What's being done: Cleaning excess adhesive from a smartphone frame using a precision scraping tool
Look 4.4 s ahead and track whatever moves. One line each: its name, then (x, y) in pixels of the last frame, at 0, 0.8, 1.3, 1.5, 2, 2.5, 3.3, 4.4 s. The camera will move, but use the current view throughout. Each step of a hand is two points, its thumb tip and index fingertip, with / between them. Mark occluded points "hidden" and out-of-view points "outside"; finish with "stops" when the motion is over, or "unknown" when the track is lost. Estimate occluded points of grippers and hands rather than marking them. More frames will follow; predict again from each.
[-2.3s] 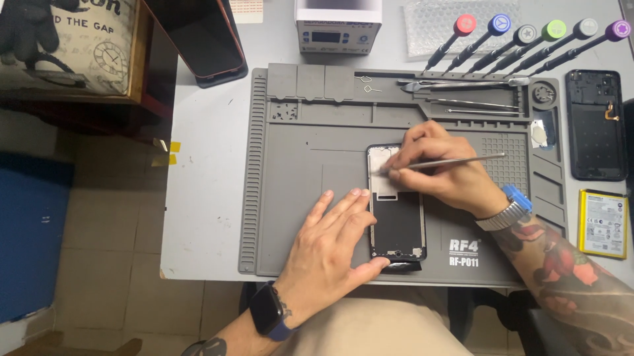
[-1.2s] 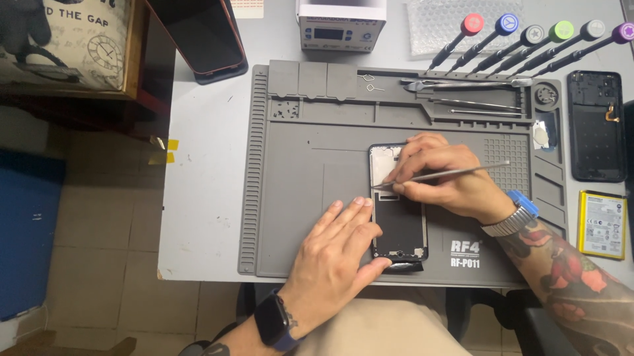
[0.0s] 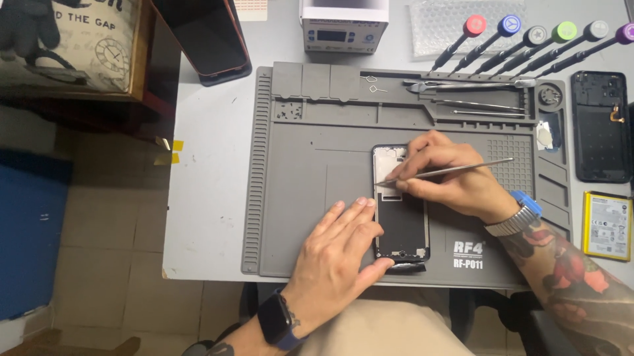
thin metal scraping tool: (445, 171) (450, 185) (449, 182) (450, 183) (451, 183) (450, 181) (449, 180) (449, 175)
right hand: (400, 187)/(405, 185) (401, 200)/(412, 196) (402, 198)/(408, 195) (402, 198)/(409, 196) (403, 196)/(407, 194) (402, 194)/(408, 192) (403, 190)/(409, 189) (401, 187)/(408, 184)

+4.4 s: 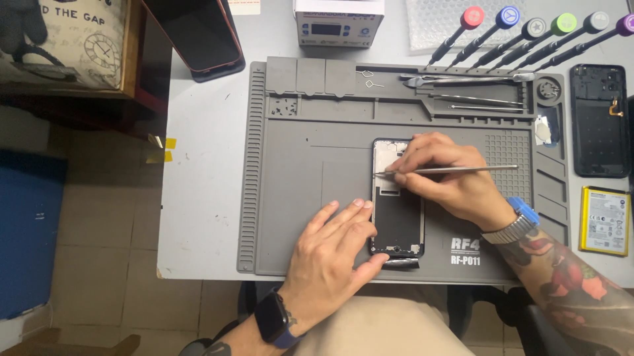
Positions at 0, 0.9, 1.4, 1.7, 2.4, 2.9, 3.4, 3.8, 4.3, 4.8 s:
thin metal scraping tool: (446, 170) (446, 176) (448, 172) (447, 180) (447, 179) (446, 179) (446, 173) (447, 152) (449, 163) (446, 149)
right hand: (397, 182)/(404, 180) (399, 189)/(405, 187) (400, 187)/(406, 185) (400, 197)/(406, 194) (399, 196)/(404, 191) (398, 194)/(402, 192) (398, 184)/(405, 181) (398, 148)/(401, 144) (398, 172)/(399, 166) (398, 159)/(400, 154)

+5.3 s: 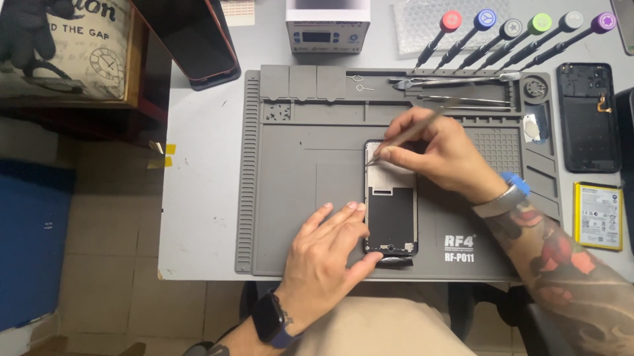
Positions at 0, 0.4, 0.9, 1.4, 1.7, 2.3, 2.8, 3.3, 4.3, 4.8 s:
thin metal scraping tool: (416, 127) (417, 115) (419, 116) (427, 124) (444, 120) (434, 119) (433, 121) (433, 122) (447, 128) (461, 132)
left hand: (376, 250)/(364, 238) (376, 249)/(364, 237) (375, 249)/(365, 236) (376, 250)/(363, 236) (381, 252)/(359, 224) (363, 162)/(354, 170) (371, 197)/(361, 203) (363, 197)/(354, 205) (292, 139)/(296, 139) (321, 160)/(314, 158)
right hand: (383, 155)/(390, 140) (382, 148)/(391, 131) (384, 145)/(393, 130) (385, 149)/(394, 140) (399, 141)/(410, 128) (392, 146)/(397, 131) (391, 147)/(396, 132) (390, 148)/(395, 133) (396, 144)/(401, 131) (408, 143)/(407, 131)

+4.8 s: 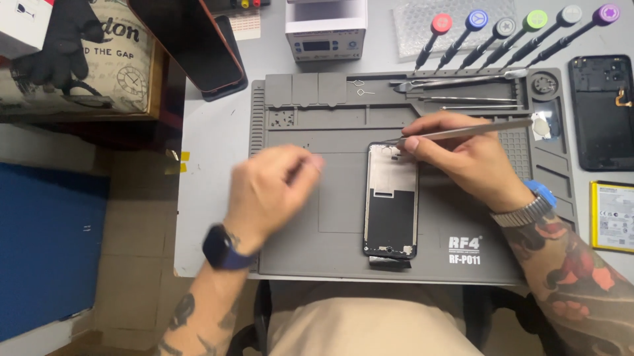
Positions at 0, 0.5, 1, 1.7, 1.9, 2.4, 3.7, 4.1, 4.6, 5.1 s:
thin metal scraping tool: (459, 133) (468, 143) (439, 172) (437, 171) (437, 171) (437, 176) (433, 190) (431, 186) (431, 181) (429, 178)
smartphone frame: (391, 199) (392, 196) (392, 188) (389, 183) stops
left hand: (320, 163)/(314, 162) (378, 251)/(371, 211) (376, 240)/(368, 210) (375, 238)/(368, 213) (374, 238)/(368, 213) (375, 238)/(368, 214) (377, 242)/(370, 165) (376, 244)/(364, 156) (374, 245)/(361, 151) (376, 246)/(360, 150)
right hand: (406, 145)/(406, 134) (418, 156)/(418, 142) (391, 188)/(397, 184) (387, 185)/(397, 181) (388, 185)/(397, 182) (389, 189)/(395, 184) (386, 209)/(394, 208) (385, 204)/(390, 203) (385, 203)/(390, 201) (381, 203)/(384, 200)

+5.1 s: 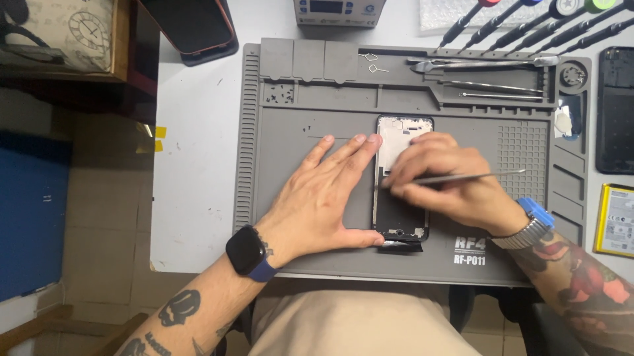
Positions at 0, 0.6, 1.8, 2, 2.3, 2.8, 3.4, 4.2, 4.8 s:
right hand: (395, 202)/(398, 199) (398, 198)/(406, 197) (400, 187)/(407, 187) (400, 185)/(405, 183) (400, 182)/(406, 182) (401, 186)/(406, 184) (401, 184)/(405, 183) (400, 192)/(405, 190) (400, 185)/(406, 182)

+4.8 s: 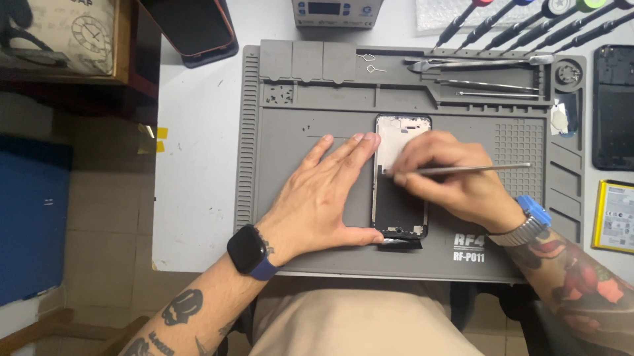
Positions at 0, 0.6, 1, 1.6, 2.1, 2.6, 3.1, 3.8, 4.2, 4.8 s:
thin metal scraping tool: (454, 170) (452, 177) (453, 177) (454, 169) (454, 174) (451, 183) (451, 201) (450, 195) stops
right hand: (397, 182)/(403, 180) (395, 192)/(402, 192) (396, 189)/(403, 188) (397, 181)/(403, 180) (397, 183)/(402, 186) (398, 199)/(401, 198) (395, 208)/(400, 209) stops

